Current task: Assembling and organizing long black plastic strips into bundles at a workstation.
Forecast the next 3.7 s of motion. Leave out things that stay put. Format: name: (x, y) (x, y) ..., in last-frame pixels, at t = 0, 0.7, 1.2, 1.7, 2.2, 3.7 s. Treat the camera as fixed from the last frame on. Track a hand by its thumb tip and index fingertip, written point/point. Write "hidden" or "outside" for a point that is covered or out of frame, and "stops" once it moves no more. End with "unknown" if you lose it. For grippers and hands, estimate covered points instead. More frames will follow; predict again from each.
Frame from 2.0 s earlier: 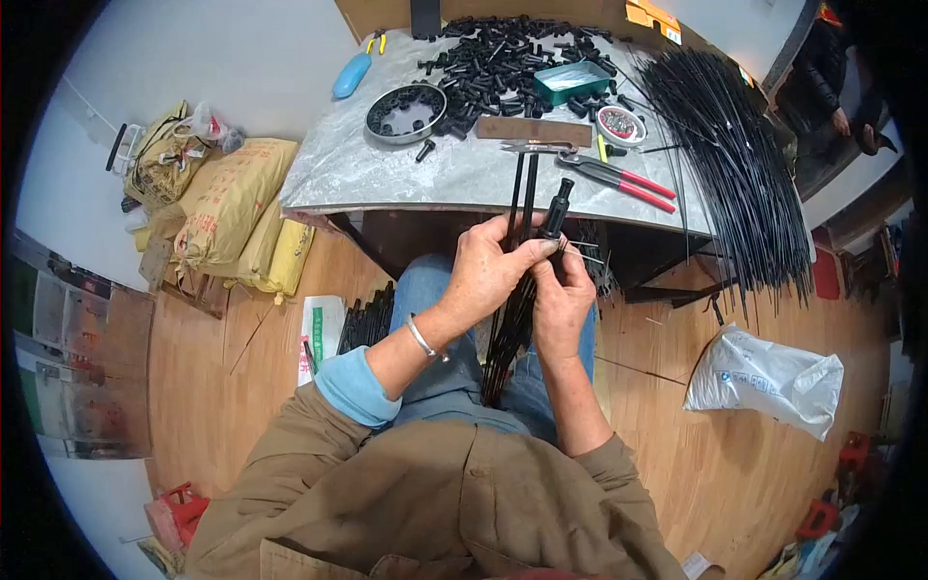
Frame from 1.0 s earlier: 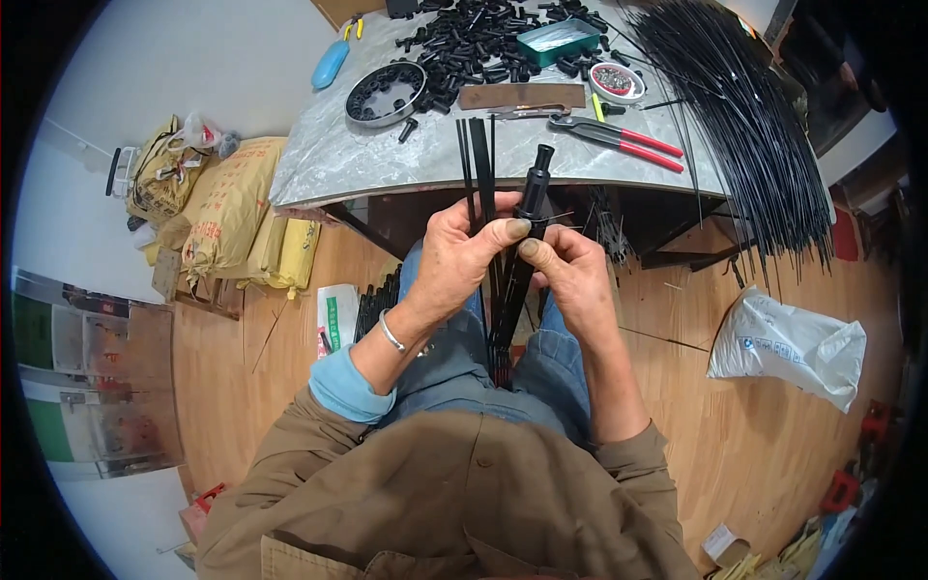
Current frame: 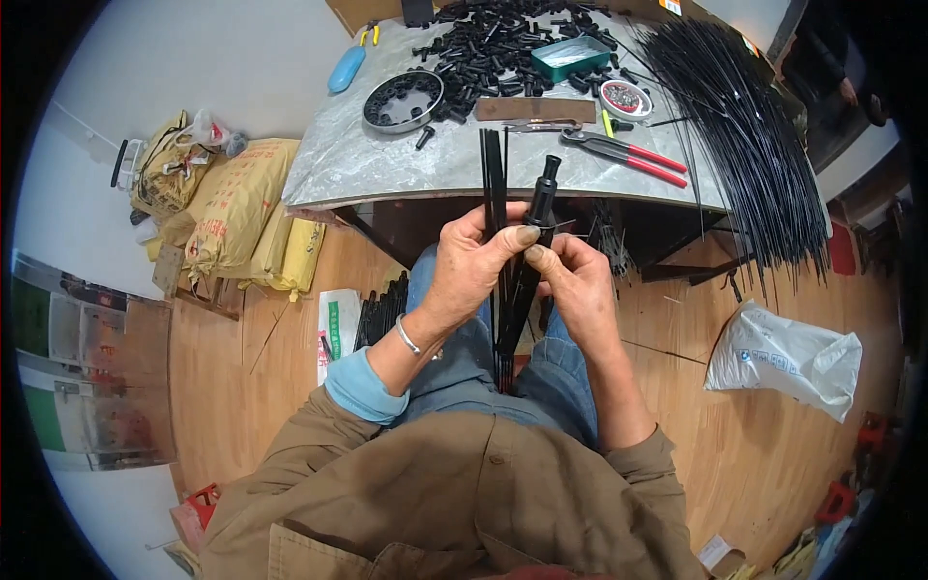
left hand: (530, 231)/(531, 210) (517, 230)/(518, 209) (539, 223)/(531, 216) (527, 222)/(536, 214) (522, 226)/(542, 224) (505, 209)/(529, 223)
right hand: (526, 251)/(539, 268) (526, 242)/(535, 260) (524, 245)/(534, 260) (524, 246)/(540, 267) (525, 255)/(534, 256) (534, 226)/(533, 233)

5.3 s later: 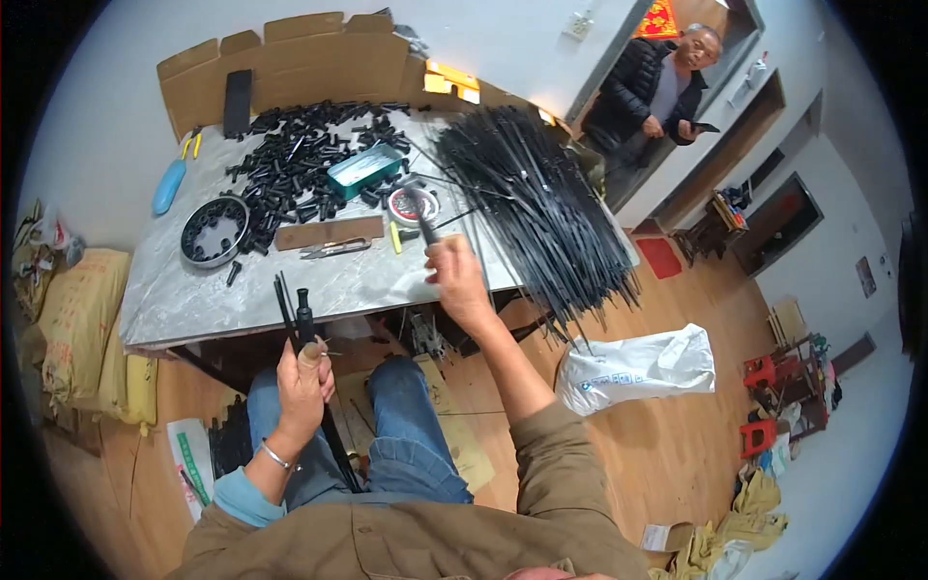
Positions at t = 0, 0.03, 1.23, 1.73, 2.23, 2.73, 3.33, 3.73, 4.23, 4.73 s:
bundle of black umbrella ribs with plastic runner: (319, 391) (317, 389) (323, 399) (346, 378) (334, 391) (327, 395) (327, 395) (331, 389) (332, 394) (318, 387)
red-handled pincer pliers: (429, 236) (432, 257) (398, 428) (417, 416) (410, 403) (403, 419) (391, 421) (407, 404) (412, 400) (416, 372)
left hand: (310, 343)/(322, 349) (311, 340)/(323, 346) (315, 357)/(333, 359) (344, 350)/(354, 347) (330, 349)/(351, 353) (319, 345)/(352, 355) (317, 338)/(352, 357) (318, 335)/(358, 352) (332, 336)/(361, 351) (309, 329)/(342, 353)
right hand: (427, 253)/(437, 254) (428, 258)/(437, 262) (409, 455)/(400, 443) (432, 453)/(421, 426) (432, 435)/(424, 427) (410, 433)/(392, 427) (386, 430)/(396, 447) (404, 417)/(419, 427) (415, 415)/(431, 413) (436, 387)/(443, 368)

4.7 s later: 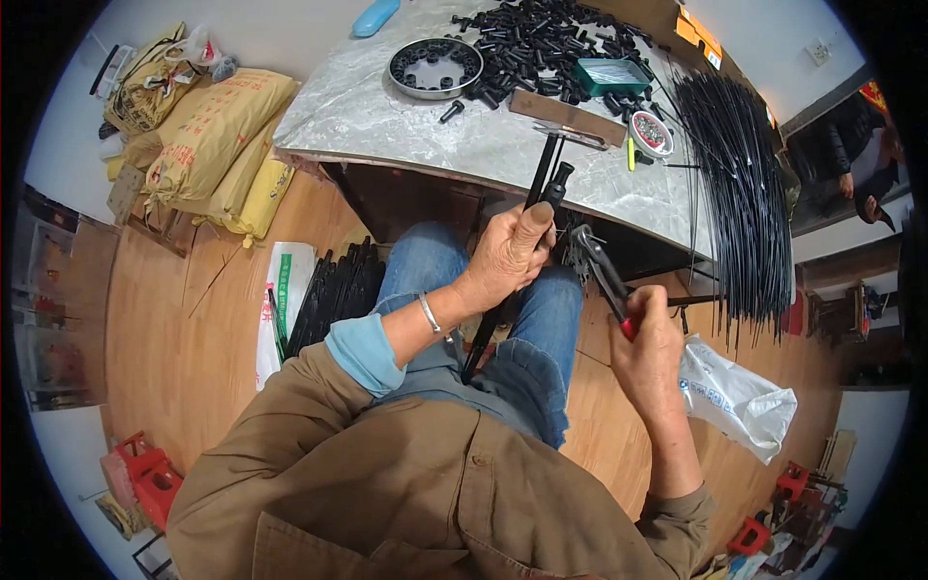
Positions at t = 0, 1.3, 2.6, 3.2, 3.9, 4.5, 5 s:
red-handled pincer pliers: (615, 297) (598, 307) (583, 334) (578, 326) (558, 340) (589, 333) (591, 331)
left hand: (538, 205)/(549, 244) (577, 220)/(566, 251) (549, 206)/(557, 242) (551, 198)/(561, 246) (549, 192)/(559, 248) (558, 196)/(567, 250) (563, 201)/(570, 253)
right hand: (618, 320)/(637, 305) (599, 340)/(597, 309) (577, 368)/(574, 371) (579, 340)/(554, 340) (561, 335)/(553, 373) (590, 343)/(556, 348) (586, 334)/(567, 359)

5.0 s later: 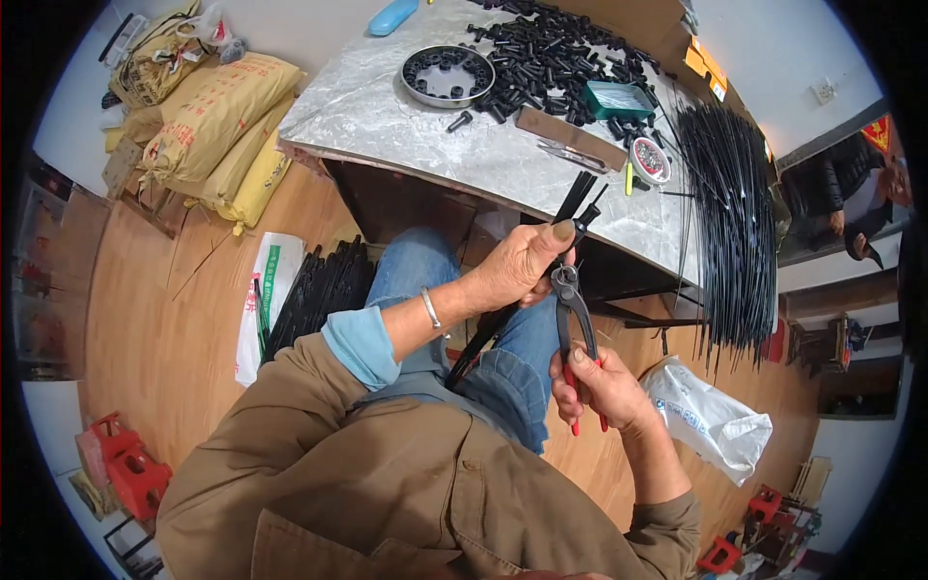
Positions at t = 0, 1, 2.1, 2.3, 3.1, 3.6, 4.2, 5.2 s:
bundle of black umbrella ribs with plastic runner: (519, 287) (512, 255) (506, 249) (509, 248) (519, 279) (516, 278) (517, 283) (530, 287)
red-handled pincer pliers: (579, 348) (663, 164) hidden hidden (611, 253) (603, 256) (606, 264) (619, 241)
left hand: (564, 222)/(564, 271) (544, 190)/(546, 223) (527, 177)/(534, 212) (525, 172)/(530, 205) (559, 231)/(570, 241) (556, 223)/(565, 242) stops
right hand: (574, 351)/(553, 373) (661, 176)/(667, 182) (704, 124)/(706, 134) (803, 114)/(795, 131) (592, 235)/(572, 244) (574, 243)/(563, 254) (571, 247)/(560, 255) (591, 237)/(583, 242)

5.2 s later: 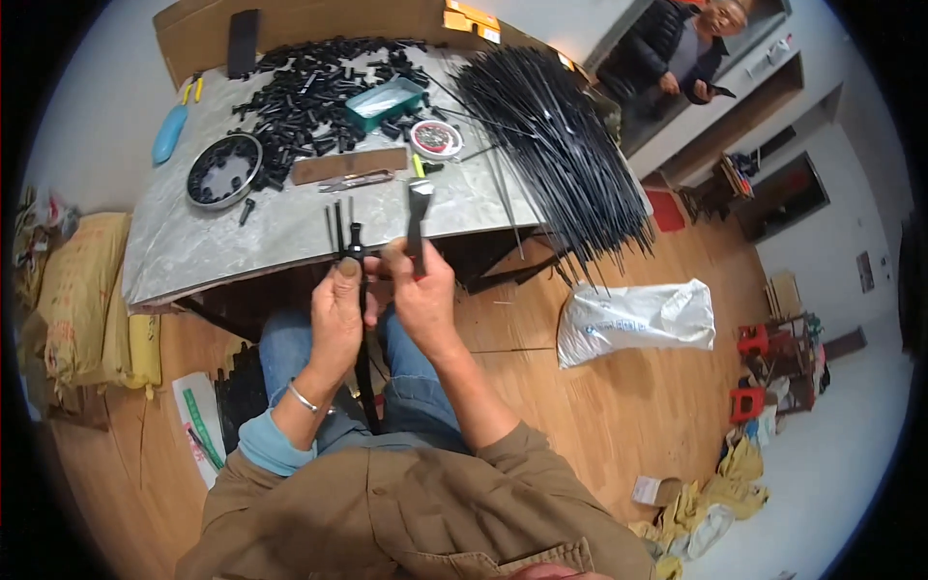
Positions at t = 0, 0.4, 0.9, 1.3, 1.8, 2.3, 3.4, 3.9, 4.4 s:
red-handled pincer pliers: (416, 239) (380, 269) (433, 260) (419, 261) (422, 265) (426, 266) (449, 362) (452, 366) (441, 345)
left hand: (347, 262)/(377, 273) (343, 261)/(377, 286) (354, 259)/(380, 263) (356, 259)/(381, 263) (361, 259)/(383, 264) (361, 260)/(382, 265) (359, 257)/(397, 300) (360, 260)/(397, 300) (341, 253)/(383, 289)
right hand: (387, 252)/(385, 260) (384, 275)/(388, 263) (407, 255)/(404, 276) (388, 266)/(384, 281) (391, 265)/(386, 279) (390, 267)/(388, 280) (431, 369)/(420, 360) (437, 371)/(418, 364) (423, 348)/(414, 338)

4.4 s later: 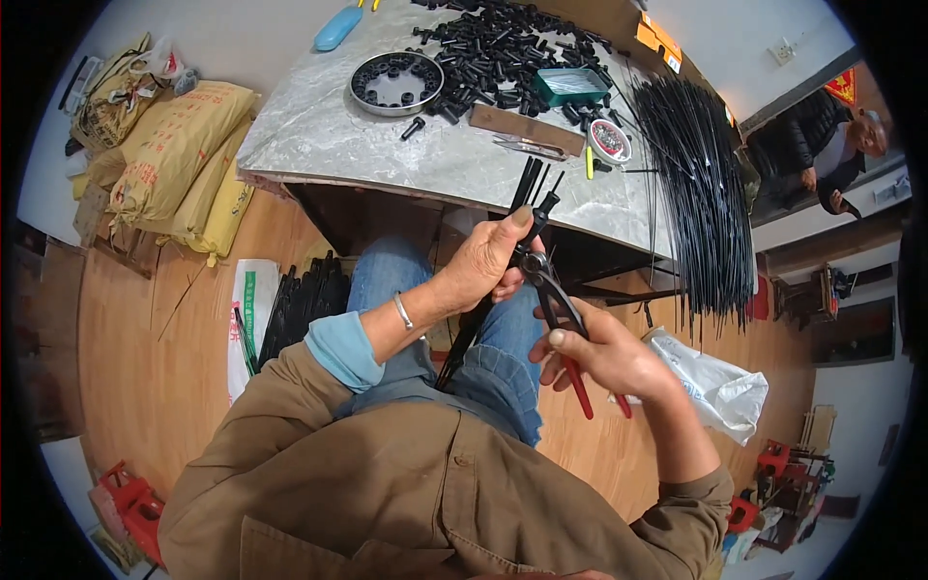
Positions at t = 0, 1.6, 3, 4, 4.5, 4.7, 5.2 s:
bundle of black umbrella ribs with plastic runner: (490, 287) outside (617, 338) (502, 311) (495, 321) (485, 316) (477, 299)
red-handled pincer pliers: (570, 333) (546, 181) stops
left hand: (522, 208)/(537, 259) outside/(566, 10) (536, 335)/(532, 339) (541, 260)/(529, 262) (538, 270)/(521, 284) (540, 252)/(529, 266) (447, 123)/(448, 128)
right hand: (556, 330)/(546, 317) (586, 198)/(588, 182) (648, 321)/(627, 326) (525, 281)/(527, 282) (508, 283)/(515, 295) (503, 285)/(506, 280) (502, 263)/(502, 265)

